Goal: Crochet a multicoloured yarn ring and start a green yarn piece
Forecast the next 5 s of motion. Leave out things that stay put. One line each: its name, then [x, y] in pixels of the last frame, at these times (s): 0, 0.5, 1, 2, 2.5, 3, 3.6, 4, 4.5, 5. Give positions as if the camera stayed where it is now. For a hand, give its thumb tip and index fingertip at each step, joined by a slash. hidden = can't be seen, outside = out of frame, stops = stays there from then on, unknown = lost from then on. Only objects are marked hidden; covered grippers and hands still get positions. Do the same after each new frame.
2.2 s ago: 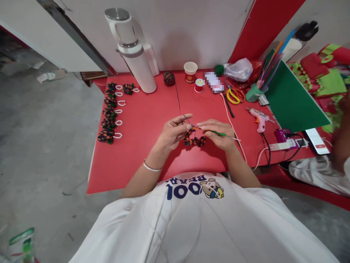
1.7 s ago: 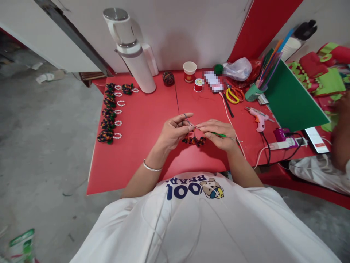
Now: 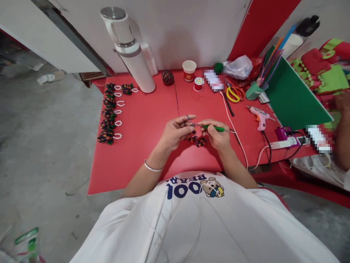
green-handled crochet hook: [216, 129] [209, 136] [217, 136] [225, 130] [225, 131] [225, 134] [219, 126] [221, 126] [224, 132] [221, 133]
left hand: [198, 129]/[196, 118] [198, 125]/[190, 106] [196, 132]/[196, 118] [193, 135]/[200, 125] [191, 135]/[200, 126] [192, 132]/[198, 122] [199, 130]/[201, 120] [199, 126]/[198, 117] [199, 126]/[197, 116] [198, 126]/[195, 114]
right hand: [208, 126]/[200, 124] [198, 131]/[194, 126] [202, 139]/[199, 132] [211, 134]/[206, 133] [212, 135]/[206, 133] [208, 134]/[206, 132] [215, 121]/[209, 122] [216, 120]/[211, 123] [210, 128]/[206, 128] [208, 130]/[204, 128]

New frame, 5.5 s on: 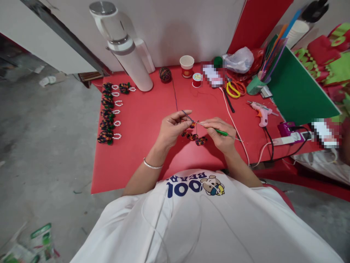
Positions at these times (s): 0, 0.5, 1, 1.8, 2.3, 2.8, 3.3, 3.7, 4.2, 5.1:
green-handled crochet hook: [219, 131] [217, 134] [217, 134] [215, 135] [214, 135] [209, 136] [216, 130] [219, 130] [214, 127] [207, 133]
left hand: [195, 123]/[192, 113] [194, 121]/[190, 113] [193, 120]/[189, 111] [195, 124]/[190, 108] [198, 125]/[195, 109] [199, 119]/[186, 99] [192, 130]/[194, 115] [190, 130]/[194, 116] [199, 128]/[197, 113] [197, 126]/[192, 111]
right hand: [205, 128]/[201, 127] [203, 131]/[199, 129] [202, 130]/[198, 128] [202, 131]/[198, 128] [201, 131]/[197, 127] [198, 128]/[195, 122] [202, 133]/[198, 129] [205, 132]/[201, 129] [205, 125]/[199, 123] [198, 128]/[193, 123]

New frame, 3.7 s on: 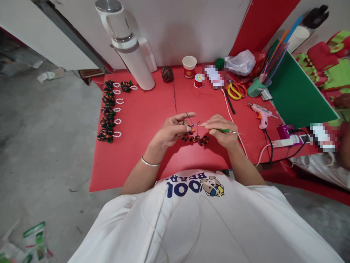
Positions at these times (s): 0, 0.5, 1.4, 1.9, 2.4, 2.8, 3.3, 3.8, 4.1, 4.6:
green-handled crochet hook: [221, 130] [216, 127] [209, 134] [211, 132] [215, 129] [216, 129] [215, 131] [216, 129] [219, 125] [220, 124]
left hand: [193, 130]/[196, 116] [201, 128]/[199, 113] [200, 126]/[195, 111] [196, 124]/[193, 113] [195, 126]/[194, 116] [195, 126]/[194, 116] stops
right hand: [207, 132]/[203, 130] [207, 125]/[201, 123] [200, 128]/[196, 123] [201, 128]/[197, 123] [206, 128]/[199, 126] [206, 128]/[200, 128] [206, 126]/[200, 124] [207, 124]/[201, 124] [212, 122]/[206, 123] [212, 124]/[207, 124]

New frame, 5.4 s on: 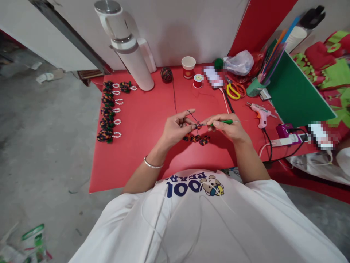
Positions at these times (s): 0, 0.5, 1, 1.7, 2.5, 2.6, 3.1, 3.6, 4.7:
green-handled crochet hook: [223, 123] [221, 126] [217, 132] [221, 129] [221, 130] [221, 129] [218, 131] [214, 133] [227, 128]
left hand: [197, 128]/[196, 111] [194, 126]/[194, 109] [193, 125]/[193, 108] [195, 124]/[193, 110] [196, 123]/[193, 109] [195, 123]/[193, 109] [193, 122]/[192, 108] [194, 123]/[191, 108] [195, 127]/[196, 112]
right hand: [211, 123]/[207, 124] [208, 127]/[203, 127] [204, 129]/[198, 129] [208, 127]/[202, 127] [208, 127]/[202, 128] [207, 127]/[201, 128] [205, 128]/[198, 127] [202, 130]/[196, 129] [213, 129]/[206, 131]

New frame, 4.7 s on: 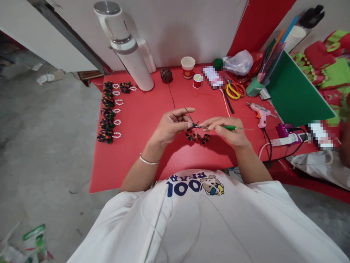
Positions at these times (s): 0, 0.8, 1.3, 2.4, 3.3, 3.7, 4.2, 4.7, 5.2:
green-handled crochet hook: [226, 127] [213, 134] [216, 135] [226, 129] [218, 126] [217, 122] [215, 126] stops
multicoloured crocheted yarn ring: [197, 136] [196, 135] [197, 136] [199, 138] [198, 135] [195, 137] [188, 139] stops
left hand: [194, 127]/[195, 112] [200, 120]/[190, 102] [200, 124]/[191, 103] [194, 136]/[203, 117] [200, 131]/[196, 109] [199, 130]/[195, 109] [195, 127]/[191, 111] stops
right hand: [212, 129]/[205, 130] [203, 129]/[196, 128] [204, 130]/[198, 129] [215, 136]/[209, 133] [213, 123]/[206, 121] [215, 119]/[208, 118] [212, 121]/[205, 122] [209, 122]/[205, 123] [206, 120]/[204, 119]

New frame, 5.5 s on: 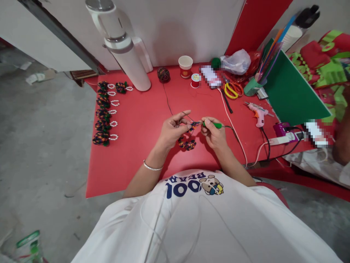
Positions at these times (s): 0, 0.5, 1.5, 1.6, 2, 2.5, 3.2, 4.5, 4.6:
left hand: [194, 127]/[191, 112] [191, 120]/[190, 112] [191, 128]/[188, 112] [191, 128]/[188, 112] [190, 126]/[188, 112] [192, 128]/[189, 113] [190, 125]/[189, 114] [192, 128]/[189, 112] [192, 127]/[189, 112]

